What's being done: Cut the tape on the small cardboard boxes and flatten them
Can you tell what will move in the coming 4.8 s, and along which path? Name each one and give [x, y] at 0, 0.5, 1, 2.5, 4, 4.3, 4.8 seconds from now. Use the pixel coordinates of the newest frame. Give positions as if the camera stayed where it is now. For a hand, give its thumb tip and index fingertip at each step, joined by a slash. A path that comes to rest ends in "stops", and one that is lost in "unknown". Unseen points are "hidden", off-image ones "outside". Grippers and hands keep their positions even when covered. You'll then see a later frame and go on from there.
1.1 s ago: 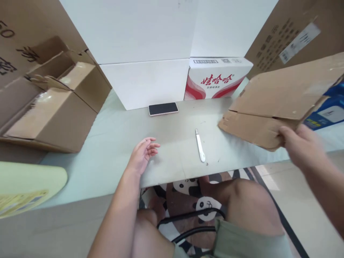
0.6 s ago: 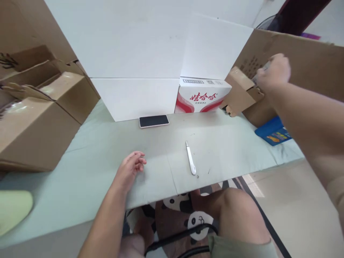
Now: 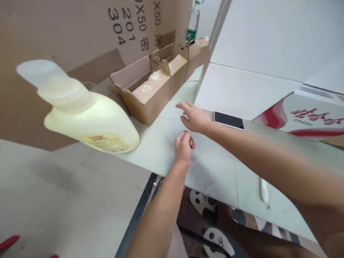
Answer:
small taped brown cardboard box: [144, 90] [146, 96] [229, 184] [240, 160] [206, 138] [202, 132] [198, 129]
white utility knife: [264, 189] [264, 189] [264, 189] hidden [274, 175] [268, 173] [276, 171]
left hand: [192, 132]/[189, 141] [172, 127]/[173, 140] [179, 122]/[187, 120] [239, 141]/[235, 129] [224, 149]/[214, 144] [217, 141]/[211, 137] [207, 139]/[206, 135]
right hand: [184, 118]/[176, 108] [149, 102]/[149, 102] [288, 218]/[278, 216] [304, 181]/[303, 170] [267, 182]/[260, 176] [272, 184]/[262, 171] [289, 188]/[277, 172]

